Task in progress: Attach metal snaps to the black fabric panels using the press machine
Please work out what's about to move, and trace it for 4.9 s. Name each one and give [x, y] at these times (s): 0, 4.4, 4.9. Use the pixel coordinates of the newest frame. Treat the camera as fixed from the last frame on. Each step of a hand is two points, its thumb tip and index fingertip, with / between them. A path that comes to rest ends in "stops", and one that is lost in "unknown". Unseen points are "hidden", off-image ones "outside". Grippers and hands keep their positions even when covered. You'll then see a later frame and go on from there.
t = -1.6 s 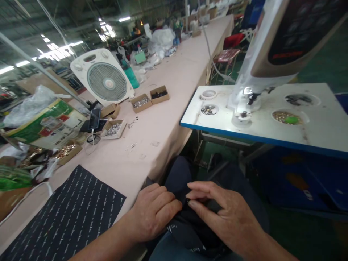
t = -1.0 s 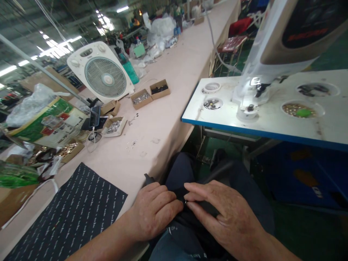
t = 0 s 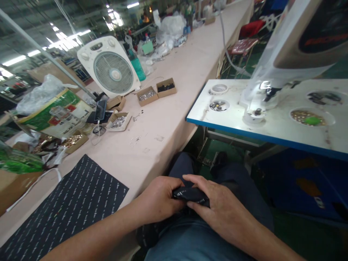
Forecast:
right hand: [194, 201]/[182, 178] [268, 101]/[280, 101] [273, 102]/[282, 99]

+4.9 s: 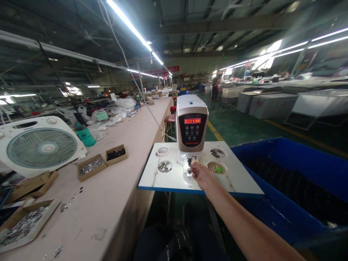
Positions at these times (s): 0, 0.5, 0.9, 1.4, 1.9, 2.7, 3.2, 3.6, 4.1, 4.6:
black fabric panel with white lettering: hidden [183, 231] [187, 232] [189, 209] [192, 199] stops
right hand: [190, 165]/[194, 162] [183, 194]/[182, 181] [190, 209]/[192, 211] [193, 175]/[194, 185] [190, 165]/[191, 168] stops

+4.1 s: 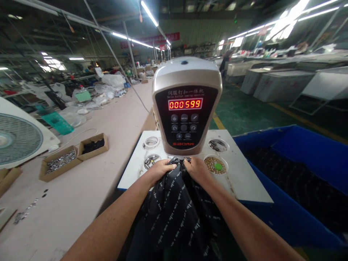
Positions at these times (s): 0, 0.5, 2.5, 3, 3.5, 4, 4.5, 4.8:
right hand: [185, 159]/[184, 162] [185, 159]/[184, 162] [293, 222]/[286, 211] outside unknown

